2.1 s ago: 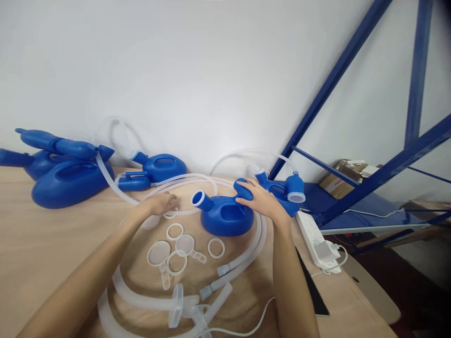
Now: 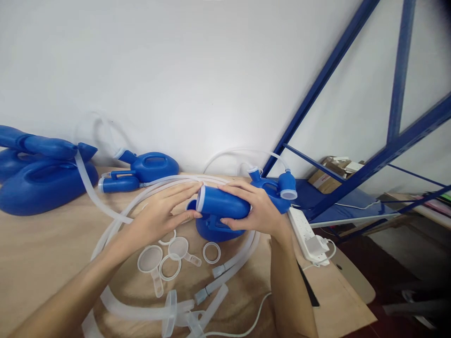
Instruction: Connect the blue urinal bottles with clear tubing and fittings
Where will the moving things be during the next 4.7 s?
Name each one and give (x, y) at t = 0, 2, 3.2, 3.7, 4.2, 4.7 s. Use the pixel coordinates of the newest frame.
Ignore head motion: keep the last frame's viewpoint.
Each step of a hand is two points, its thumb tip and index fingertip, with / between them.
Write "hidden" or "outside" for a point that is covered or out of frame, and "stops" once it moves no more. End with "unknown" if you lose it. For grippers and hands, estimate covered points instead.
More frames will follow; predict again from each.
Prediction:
blue receiver cup with handle: (225, 204) (240, 198) (249, 182) (208, 213) (199, 206) (197, 200)
white plastic ring: (202, 198) hidden hidden (170, 210) hidden hidden
translucent lid with strap: (179, 248) (177, 221) (178, 187) (173, 189) (157, 190) (160, 195)
left hand: (201, 214)/(204, 184) (175, 221)/(179, 223) (183, 183)/(177, 182) (174, 206)/(164, 192) (164, 190)/(162, 175) (153, 178)/(170, 177)
right hand: (220, 218)/(214, 187) (236, 217)/(238, 177) (257, 198)/(237, 168) (242, 222)/(203, 186) (223, 207)/(194, 193) (220, 202)/(203, 181)

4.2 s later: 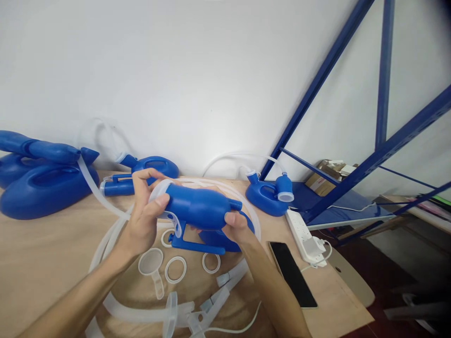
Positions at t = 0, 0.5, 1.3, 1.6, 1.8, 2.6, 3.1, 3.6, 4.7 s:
blue receiver cup with handle: (200, 207) (198, 202) (194, 211) (195, 209) (196, 208) (192, 193) (193, 199) (191, 201) (200, 199)
translucent lid with strap: (161, 192) (163, 197) (161, 206) (161, 205) (165, 205) (169, 190) (173, 198) (173, 200) (182, 196)
left hand: (167, 192)/(165, 178) (157, 181)/(172, 181) (156, 185)/(180, 183) (156, 191)/(180, 176) (159, 200)/(180, 177) (180, 182)/(183, 180) (194, 193)/(183, 205) (196, 198)/(183, 210) (194, 208)/(197, 206)
right hand: (223, 208)/(194, 196) (219, 204)/(204, 183) (188, 232)/(191, 192) (190, 226)/(197, 192) (192, 228)/(196, 192) (199, 212)/(196, 189) (191, 212)/(192, 194) (203, 201)/(200, 207) (206, 214)/(214, 211)

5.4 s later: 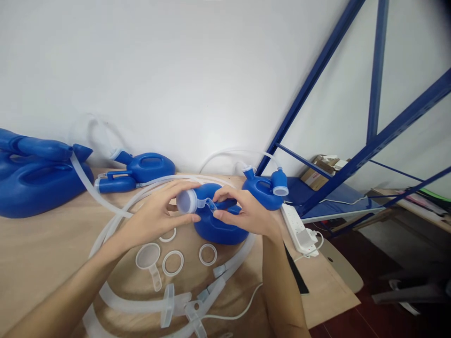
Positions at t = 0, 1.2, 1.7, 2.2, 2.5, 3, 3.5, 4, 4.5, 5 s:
large blue urinal bottle: (221, 225) (233, 211) (231, 209) (227, 215) (225, 219) stops
blue receiver cup with handle: (205, 196) (241, 189) (241, 189) (241, 189) (234, 198) (226, 198) stops
translucent lid with strap: (187, 202) (223, 197) (223, 197) (223, 197) (231, 214) stops
left hand: (199, 215)/(201, 183) (209, 227)/(218, 215) (151, 287)/(177, 261) (189, 197)/(184, 182) (201, 209)/(201, 188) (204, 208)/(201, 187) (208, 205)/(209, 192) (211, 206)/(213, 201) (213, 202)/(209, 203) (210, 201)/(208, 203)
right hand: (214, 211)/(214, 201) (235, 207)/(233, 200) (235, 204)/(232, 192) (235, 208)/(228, 195) (235, 210)/(229, 201) (230, 206)/(226, 198) stops

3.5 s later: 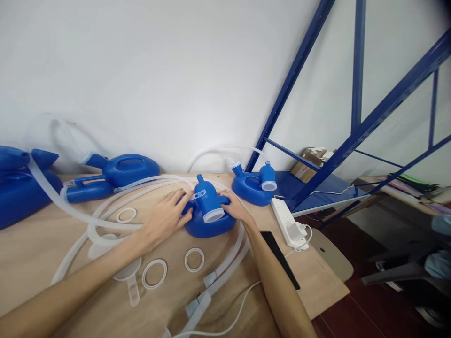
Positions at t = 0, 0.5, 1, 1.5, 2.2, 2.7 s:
left hand: (191, 207)/(192, 192) (194, 207)/(197, 202) (197, 203)/(193, 204) stops

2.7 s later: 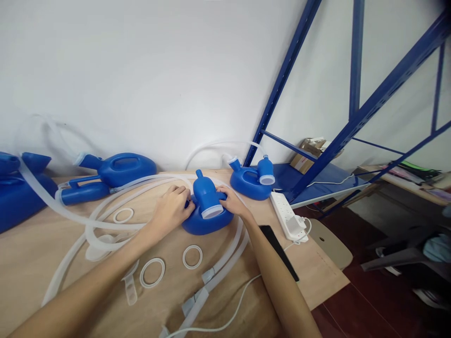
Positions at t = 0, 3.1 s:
large blue urinal bottle: (207, 220) (189, 221)

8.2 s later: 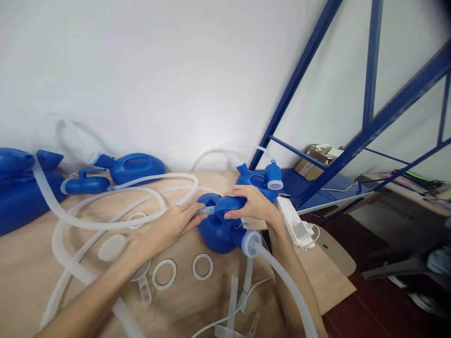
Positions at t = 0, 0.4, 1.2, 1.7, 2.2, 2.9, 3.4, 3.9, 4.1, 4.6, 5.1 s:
blue receiver cup with handle: (229, 207) (228, 209) (229, 207) (230, 207) (230, 207) (231, 206) (239, 207) (236, 206) (233, 207) stops
translucent lid with strap: hidden hidden hidden hidden hidden hidden (260, 204) (256, 201) (252, 201) stops
clear corrugated tube with screw cap: (115, 302) (93, 288) (96, 263) (92, 279) (99, 278) (104, 283) (102, 288) (103, 293) (101, 295) (102, 295) (104, 292)
left hand: (205, 215)/(207, 209) (211, 216)/(211, 215) (218, 208)/(208, 204) (214, 208)/(212, 228) (217, 212)/(206, 230) (223, 209)/(209, 227) (218, 214)/(212, 233) (217, 219)/(214, 227) (214, 216)/(213, 224) (216, 216)/(216, 235) (221, 216)/(212, 239)
right hand: (221, 217)/(221, 201) (217, 221)/(219, 204) (218, 218)/(218, 203) (220, 212)/(218, 202) (220, 214)/(219, 204) (222, 209)/(217, 197) (246, 214)/(236, 192) (244, 214)/(239, 194) (242, 213)/(240, 197) stops

